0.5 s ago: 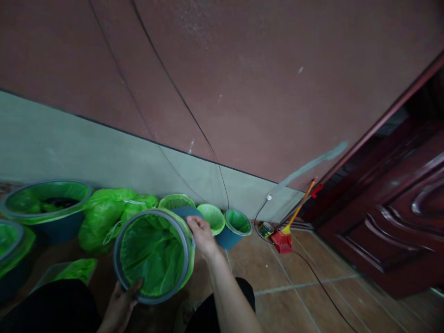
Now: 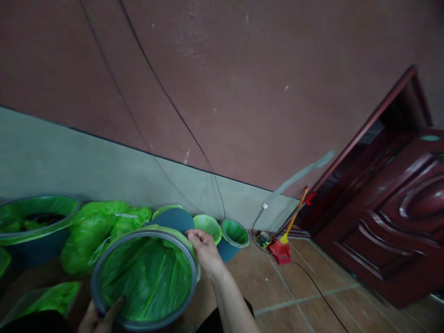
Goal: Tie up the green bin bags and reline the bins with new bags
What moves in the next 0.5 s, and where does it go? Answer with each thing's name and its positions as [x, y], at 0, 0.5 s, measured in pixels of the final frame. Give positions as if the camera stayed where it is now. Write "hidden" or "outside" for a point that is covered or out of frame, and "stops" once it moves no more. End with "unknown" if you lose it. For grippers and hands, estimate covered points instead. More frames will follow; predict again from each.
blue bin with green liner and grey rim: [147, 273] [156, 275]

